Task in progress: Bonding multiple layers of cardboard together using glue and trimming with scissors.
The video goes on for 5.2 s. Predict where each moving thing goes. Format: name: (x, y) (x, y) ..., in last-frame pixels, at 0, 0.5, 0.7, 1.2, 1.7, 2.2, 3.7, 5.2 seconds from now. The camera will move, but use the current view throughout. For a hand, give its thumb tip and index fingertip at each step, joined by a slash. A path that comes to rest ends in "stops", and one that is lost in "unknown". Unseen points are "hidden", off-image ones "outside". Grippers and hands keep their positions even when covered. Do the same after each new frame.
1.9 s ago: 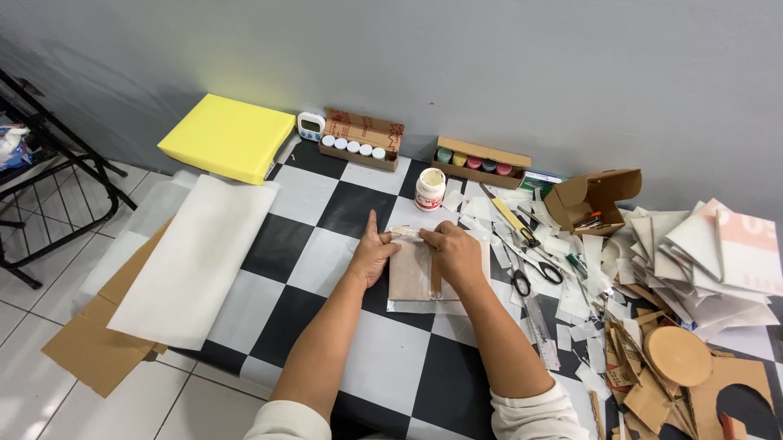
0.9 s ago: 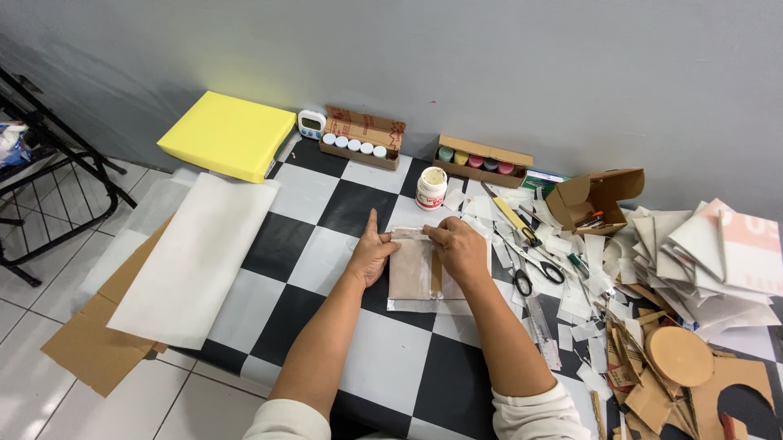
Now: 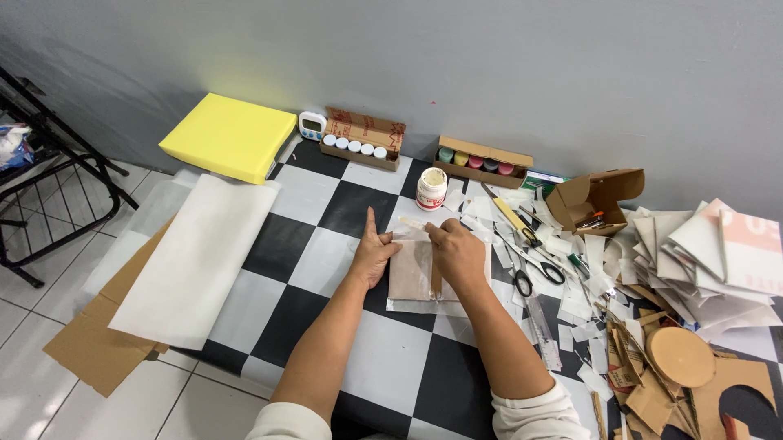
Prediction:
paper-covered cardboard panel: (432, 270) (431, 272) (433, 272) (422, 262) (415, 266) (408, 268) (424, 291) (421, 308)
wooden glue spreader stick: (417, 225) (464, 222) (457, 233) (486, 234) (488, 241) (472, 240) (463, 216) (465, 238)
left hand: (398, 249)/(366, 210) (394, 245)/(355, 204) (401, 246)/(411, 232) (396, 244)/(403, 240) (449, 239)/(449, 236) (434, 233)/(444, 232) (430, 241)/(443, 232) (422, 234)/(420, 235)
right hand: (437, 236)/(428, 230) (484, 235)/(479, 226) (478, 245)/(469, 234) (507, 249)/(500, 238) (508, 252)/(502, 242) (493, 247)/(486, 237) (479, 237)/(475, 221) (492, 244)/(481, 237)

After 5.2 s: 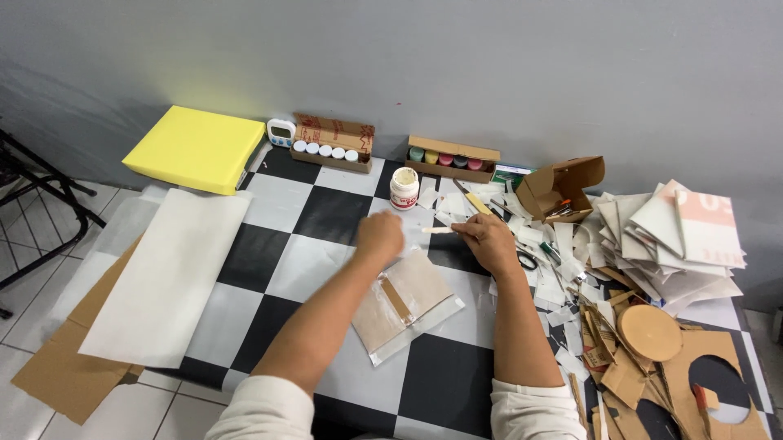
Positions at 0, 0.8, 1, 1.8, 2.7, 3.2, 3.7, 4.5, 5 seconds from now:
paper-covered cardboard panel: (400, 302) (382, 257) (382, 257) (386, 261) (386, 255) (383, 257) (390, 258) stops
wooden glue spreader stick: (438, 230) (448, 235) (449, 235) (417, 171) (424, 177) stops
left hand: (396, 229)/(394, 230) (411, 284)/(415, 257) (413, 285)/(415, 258) (372, 250)/(376, 239) (400, 263)/(378, 253) (398, 262)/(384, 235) (404, 260)/(401, 239) (387, 242)/(388, 233) (403, 266)/(393, 239)
right hand: (464, 235)/(453, 228) (470, 239)/(464, 234) (474, 242)/(467, 236) (434, 173)/(421, 171) (410, 227)/(398, 214) (408, 224)/(395, 224) (415, 234)/(405, 227) (397, 243)/(404, 246) (446, 230)/(432, 222)

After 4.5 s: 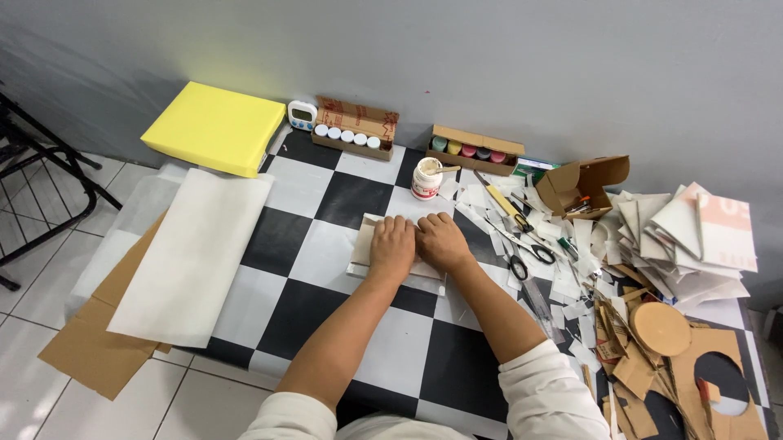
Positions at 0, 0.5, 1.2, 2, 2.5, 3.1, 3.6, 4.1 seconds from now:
left hand: (406, 231)/(407, 222) (419, 256)/(409, 228) (420, 258)/(426, 235) (421, 253)/(420, 230) (420, 255)/(420, 232) (416, 255)/(423, 234) (421, 257)/(406, 227) (421, 259)/(385, 226)
right hand: (415, 233)/(422, 236) (466, 222)/(452, 213) (445, 231)/(442, 229) (460, 231)/(448, 234) (443, 259)/(446, 240) (421, 258)/(436, 233) (424, 259)/(436, 239) (428, 260)/(438, 241)

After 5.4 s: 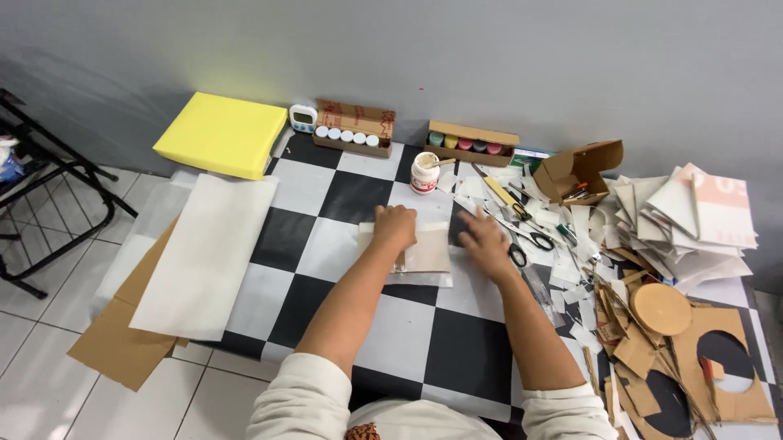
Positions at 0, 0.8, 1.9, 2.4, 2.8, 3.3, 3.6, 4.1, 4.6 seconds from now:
paper-covered cardboard panel: (405, 252) (407, 270) (419, 233) stops
left hand: (410, 237)/(411, 223) (405, 246)/(393, 238) (433, 245)/(423, 223) stops
right hand: (462, 236)/(461, 211) (439, 263)/(435, 252) (446, 221)/(439, 203) (439, 210)/(431, 202) (432, 207)/(431, 206) (430, 207)/(435, 208) (428, 209)/(437, 205) (482, 194)/(471, 178) (456, 221)/(449, 212)

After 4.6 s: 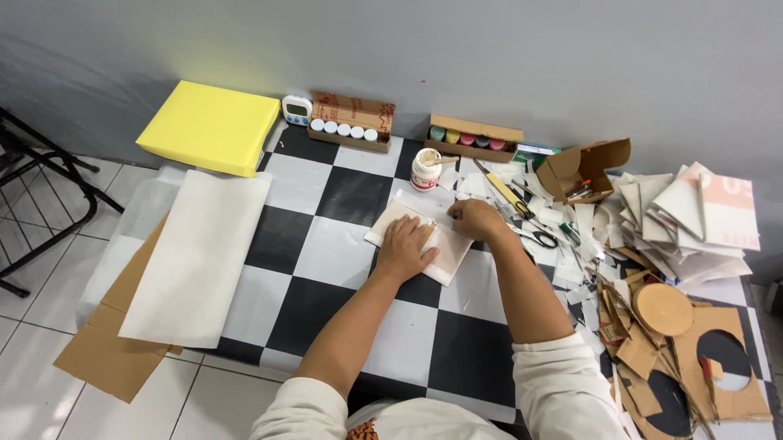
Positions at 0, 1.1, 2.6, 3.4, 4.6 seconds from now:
left hand: (437, 251)/(424, 227) (437, 250)/(431, 229) (434, 248)/(436, 237) stops
right hand: (458, 225)/(451, 216) (484, 227)/(483, 227) (459, 237)/(440, 226) (413, 214)/(395, 211) (415, 214)/(390, 210)

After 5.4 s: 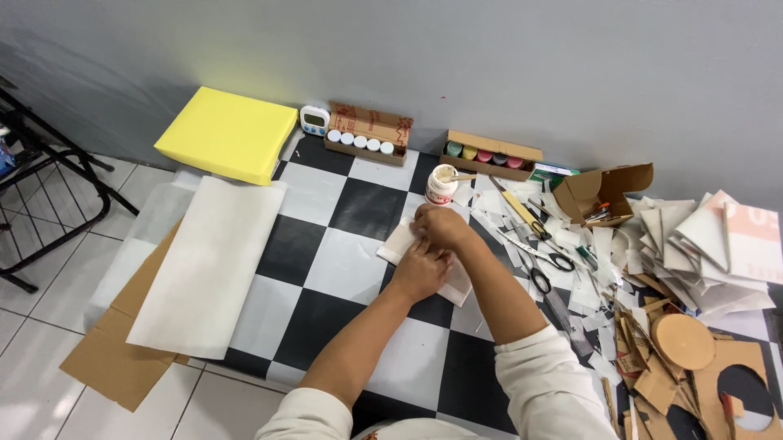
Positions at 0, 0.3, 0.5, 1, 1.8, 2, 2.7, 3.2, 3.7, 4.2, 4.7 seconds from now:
paper-covered cardboard panel: (427, 262) (426, 261) (428, 260) (450, 248) (452, 229) (445, 235) (425, 247) (422, 243) (423, 238) (441, 229) (448, 244)
left hand: (450, 262)/(451, 256) (450, 262)/(451, 255) (449, 261)/(442, 267) (445, 264)/(432, 245) (433, 235)/(436, 234) (430, 231)/(421, 216) (475, 239)/(450, 235) (475, 232)/(450, 229) (475, 229)/(453, 226) (497, 216)/(492, 192) (426, 243)/(428, 245)
right hand: (427, 231)/(414, 232) (425, 230)/(410, 225) (420, 236)/(409, 229) (466, 233)/(468, 229) (470, 248)/(468, 250) (462, 257)/(464, 257) (453, 279)/(465, 276) (454, 277)/(451, 261) (452, 275)/(455, 266) (462, 252)/(461, 251) (470, 245)/(468, 246)

